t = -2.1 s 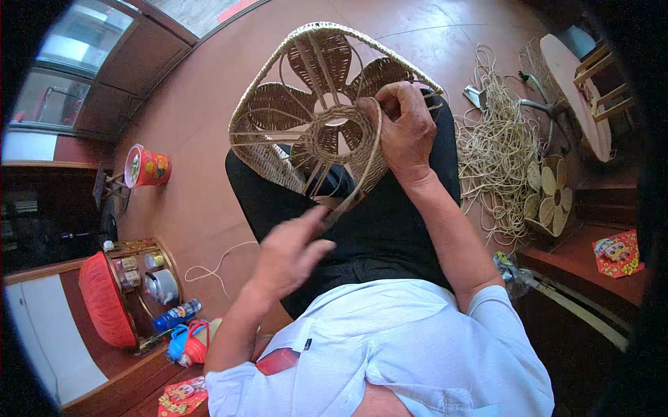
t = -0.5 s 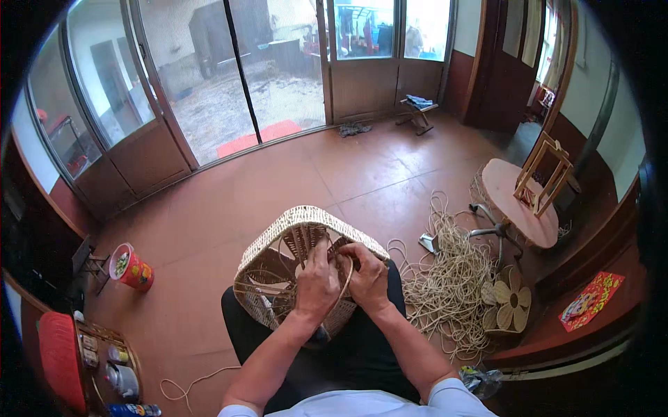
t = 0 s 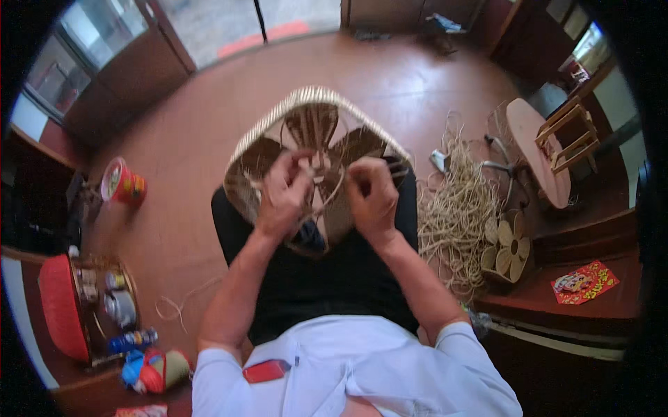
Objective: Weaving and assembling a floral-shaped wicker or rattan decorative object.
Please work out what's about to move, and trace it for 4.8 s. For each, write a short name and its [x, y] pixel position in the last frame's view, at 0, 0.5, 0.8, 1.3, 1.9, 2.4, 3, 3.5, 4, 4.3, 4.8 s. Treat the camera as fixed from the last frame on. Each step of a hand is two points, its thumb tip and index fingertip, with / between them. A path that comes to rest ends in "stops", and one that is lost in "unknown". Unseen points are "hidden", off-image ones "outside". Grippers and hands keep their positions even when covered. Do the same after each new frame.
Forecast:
long weaving cord: [334, 193] [290, 167] [295, 128] [330, 112] [308, 158] [264, 186] [226, 200] [295, 262] [215, 195] [264, 207] [345, 151]
left hand: [310, 167]/[313, 155] [275, 170]/[278, 157] [280, 125]/[285, 114] [316, 118]/[318, 103] [307, 149]/[299, 141] [232, 178]/[245, 173] [91, 236]/[91, 236] [280, 183]/[278, 175] [126, 236]/[123, 228] [116, 279]/[109, 278] [274, 210]/[270, 203]
right hand: [351, 178]/[356, 170] [333, 192]/[331, 174] [329, 191]/[324, 165] [323, 194]/[320, 159] [321, 192]/[321, 163] [329, 196]/[325, 172] [357, 203]/[351, 186] [355, 198]/[360, 179] [431, 138]/[414, 128] [451, 131]/[429, 124] [435, 142]/[403, 141]

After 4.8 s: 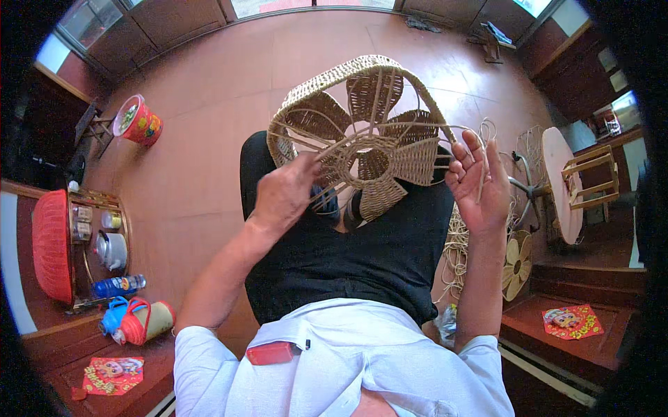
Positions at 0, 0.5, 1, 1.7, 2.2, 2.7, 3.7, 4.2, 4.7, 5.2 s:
long weaving cord: [407, 125] [244, 162] [153, 189] [276, 162] [272, 157] [270, 167] [425, 154] [395, 257] [318, 278] [230, 200]
left hand: [313, 169]/[309, 160] [126, 206]/[130, 205] [110, 222]/[106, 225] [230, 202]/[227, 192] [244, 207]/[239, 195] [246, 212]/[240, 198] [413, 199]/[419, 186] [284, 229]/[280, 228] [114, 262]/[114, 266] [90, 301]/[91, 302]
right hand: [495, 143]/[465, 132] [385, 143]/[383, 136] [345, 135]/[356, 140] [346, 135]/[353, 126] [340, 120]/[343, 89] [338, 126]/[336, 97] [470, 174]/[473, 154] [545, 278]/[541, 281] [528, 263]/[536, 263] [365, 146]/[369, 136]

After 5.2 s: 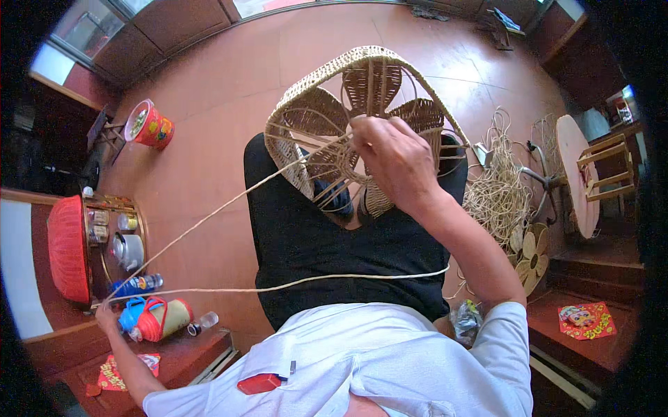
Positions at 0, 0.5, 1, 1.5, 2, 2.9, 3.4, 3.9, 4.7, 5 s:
flower-patterned wicker frame: [363, 133] [361, 135] [352, 133] [344, 135] [344, 136] [351, 131] [349, 134] [364, 134] [366, 132] [370, 130]
long weaving cord: [235, 198] [228, 198] [247, 152] [290, 130] [274, 145] [397, 101] [358, 54] [365, 49] [400, 133] [471, 153]
left hand: [101, 301]/[102, 302] [86, 299]/[86, 305] [115, 260]/[114, 261] [231, 223]/[230, 218] [247, 208]/[244, 203] [354, 159]/[372, 125] [360, 155]/[366, 119] [363, 149]/[375, 122] [378, 143]/[385, 125] [402, 145]/[409, 131]
right hand: [364, 140]/[368, 130] [355, 127]/[363, 120] [349, 125]/[354, 117] [336, 124]/[331, 87] [347, 132]/[334, 93] [446, 98]/[439, 91] [365, 31]/[372, 30] [400, 113]/[404, 85] [419, 133]/[421, 103] [524, 182]/[521, 159]

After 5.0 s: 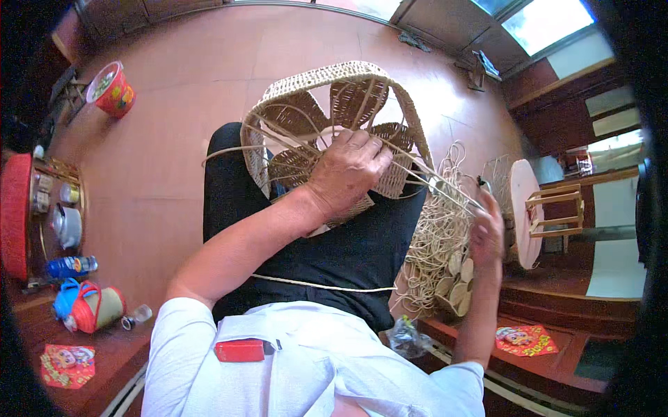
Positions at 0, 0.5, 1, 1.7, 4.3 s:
long weaving cord: [433, 179] [435, 201] [376, 147] [523, 296] [327, 201]
left hand: [372, 162]/[381, 149] [377, 160]/[390, 148] [356, 163]/[369, 149] [368, 151]/[377, 140] [125, 222]/[122, 220]
right hand: [480, 213]/[480, 192] [494, 272]/[502, 265] [392, 167]/[388, 144] [508, 331]/[504, 329] [376, 146]/[382, 146]

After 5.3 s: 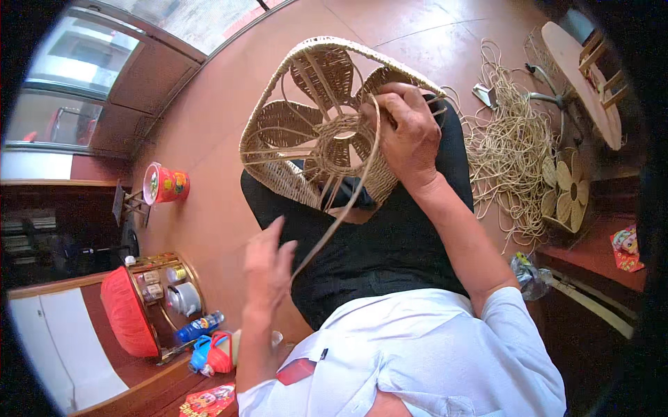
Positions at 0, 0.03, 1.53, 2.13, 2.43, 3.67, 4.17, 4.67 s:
long weaving cord: [355, 193] [360, 191] [329, 103] [344, 61] [362, 86] [240, 197] [392, 174] [391, 171]
left hand: [284, 247]/[276, 230] [300, 239]/[293, 219] [288, 122]/[287, 112] [315, 79]/[315, 69] [317, 101]/[308, 92] [129, 309]/[135, 312] [295, 150]/[281, 136] [310, 135]/[305, 137]
right hand: [372, 108]/[379, 101] [372, 108]/[378, 100] [352, 132]/[343, 114] [354, 159]/[339, 109] [351, 152]/[341, 113] [323, 134]/[327, 125] [325, 130]/[326, 119] [328, 128]/[331, 117]

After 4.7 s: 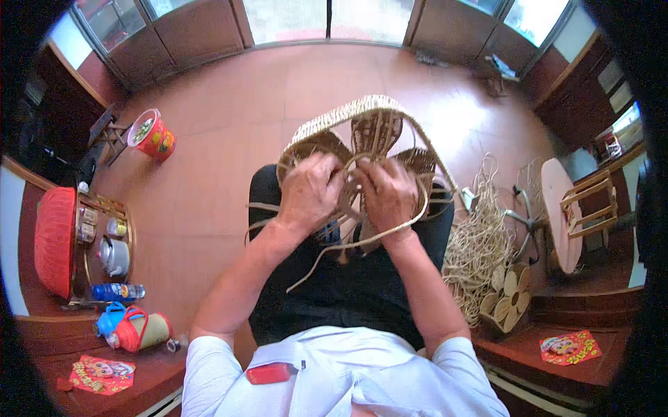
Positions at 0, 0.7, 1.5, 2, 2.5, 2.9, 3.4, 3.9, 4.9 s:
long weaving cord: [391, 229] [252, 226] [296, 173] [336, 153] [420, 124] [412, 114] [386, 154] [391, 154] [505, 240]
left hand: [342, 171]/[335, 170] [109, 259]/[109, 262] [225, 256]/[226, 256] [336, 200]/[341, 189] [369, 170]/[375, 160] [374, 171]/[376, 162] [369, 174]/[374, 162] [369, 177]/[372, 164] [401, 176]/[403, 170]
right hand: [358, 173]/[364, 166] [353, 166]/[353, 146] [356, 159]/[348, 129] [394, 164]/[388, 156] [441, 135]/[440, 123] [412, 168]/[421, 146] [389, 165]/[401, 121] [388, 172]/[411, 134] [556, 308]/[557, 310]

